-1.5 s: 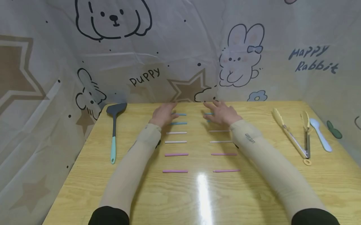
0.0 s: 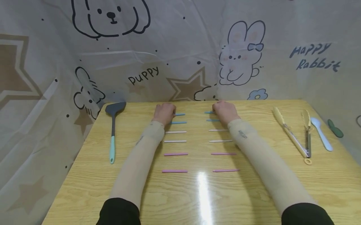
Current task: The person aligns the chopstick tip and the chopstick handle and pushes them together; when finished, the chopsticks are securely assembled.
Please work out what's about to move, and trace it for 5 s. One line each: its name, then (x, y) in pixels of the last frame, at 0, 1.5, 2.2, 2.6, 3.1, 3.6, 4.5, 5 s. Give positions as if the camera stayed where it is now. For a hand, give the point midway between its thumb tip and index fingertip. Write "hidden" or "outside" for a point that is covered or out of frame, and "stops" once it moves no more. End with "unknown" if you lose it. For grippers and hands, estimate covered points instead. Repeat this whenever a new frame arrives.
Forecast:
blue chopstick handle: (177, 115) (177, 117) (182, 117) (183, 118) (184, 119) (184, 119) (188, 119) (188, 118)
blue chopstick tip: (212, 112) (210, 113) (205, 116) stops
left hand: (174, 115) (175, 118) (182, 118) stops
right hand: (213, 112) (211, 114) (206, 117) stops

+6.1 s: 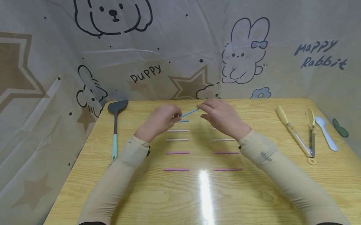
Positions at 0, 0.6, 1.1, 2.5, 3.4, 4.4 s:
blue chopstick handle: (180, 117) (152, 117) (145, 122) (141, 130) stops
blue chopstick tip: (193, 111) (160, 105) (150, 107) (146, 114) stops
left hand: (181, 118) (155, 115) (145, 117) (143, 122) (180, 118) (178, 115)
right hand: (199, 112) (212, 117) (218, 117) (216, 119) (217, 117) (213, 113)

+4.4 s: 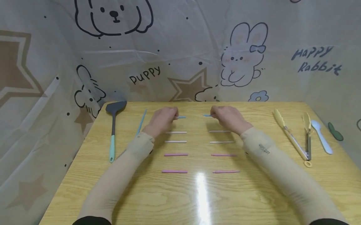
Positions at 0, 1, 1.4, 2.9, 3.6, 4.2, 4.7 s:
blue chopstick handle: (178, 117) (185, 115) (186, 116) (188, 118) (189, 119) (189, 121) (189, 124)
blue chopstick tip: (210, 116) (206, 117) (203, 116) (202, 118) (202, 119) (201, 121) (197, 123)
left hand: (177, 117) (184, 116) (186, 117) (186, 118) (187, 119) (186, 121) (188, 126)
right hand: (212, 115) (206, 117) (205, 117) (205, 120) stops

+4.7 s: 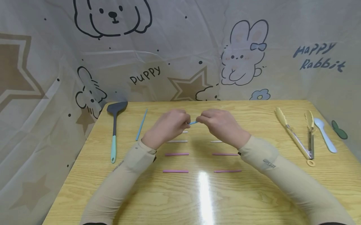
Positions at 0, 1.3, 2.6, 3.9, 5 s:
blue chopstick handle: (190, 124) (145, 138) (147, 133) hidden (146, 130)
blue chopstick tip: (197, 122) (153, 117) (151, 117) hidden (151, 116)
white chopstick tip: hidden hidden (218, 130) (215, 125) (211, 125)
left hand: (188, 126) (149, 126) (149, 125) (169, 121) (177, 132)
right hand: (203, 119) (204, 126) (217, 131) (216, 125) (211, 125)

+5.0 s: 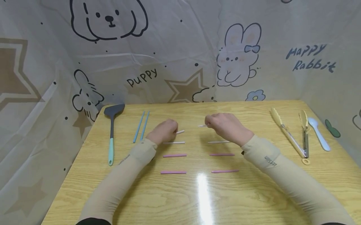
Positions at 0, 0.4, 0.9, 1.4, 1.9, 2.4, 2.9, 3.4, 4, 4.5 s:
white chopstick handle: (178, 133) (177, 126) (182, 119) (185, 119) (187, 119) (187, 120) (187, 121) (186, 123) (186, 125) (185, 129)
white chopstick tip: (207, 126) (207, 124) (204, 119) (202, 117) (201, 119) (200, 119) (199, 121) (198, 123) (197, 123) (195, 125)
left hand: (174, 133) (175, 127) (181, 119) (185, 120) (185, 120) (184, 120) (184, 121) (182, 123) (183, 126) (186, 130)
right hand: (207, 126) (207, 124) (204, 120) (203, 119) (204, 120) (202, 120) (201, 121) (200, 123) (200, 123) (196, 125)

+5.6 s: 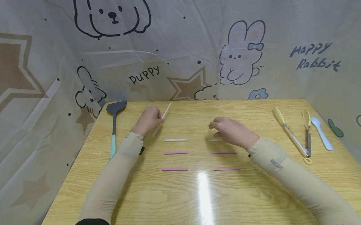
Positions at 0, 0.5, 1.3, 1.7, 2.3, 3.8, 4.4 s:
white chopstick handle: (158, 126) (154, 130) (152, 131) (152, 131) hidden hidden hidden
white chopstick tip: (167, 110) (159, 114) (156, 115) (155, 116) (156, 112) stops
white chopstick handle: (175, 140) (175, 140) (175, 140) (175, 140) (175, 140) (181, 123) (184, 119)
white chopstick tip: (218, 141) (218, 141) (216, 140) (215, 139) (213, 138) (209, 118) (206, 116)
left hand: (162, 120) (156, 122) (154, 122) (153, 124) (170, 125) (181, 124) (184, 120)
right hand: (212, 133) (216, 140) (216, 141) (216, 140) (217, 137) (209, 119) (205, 117)

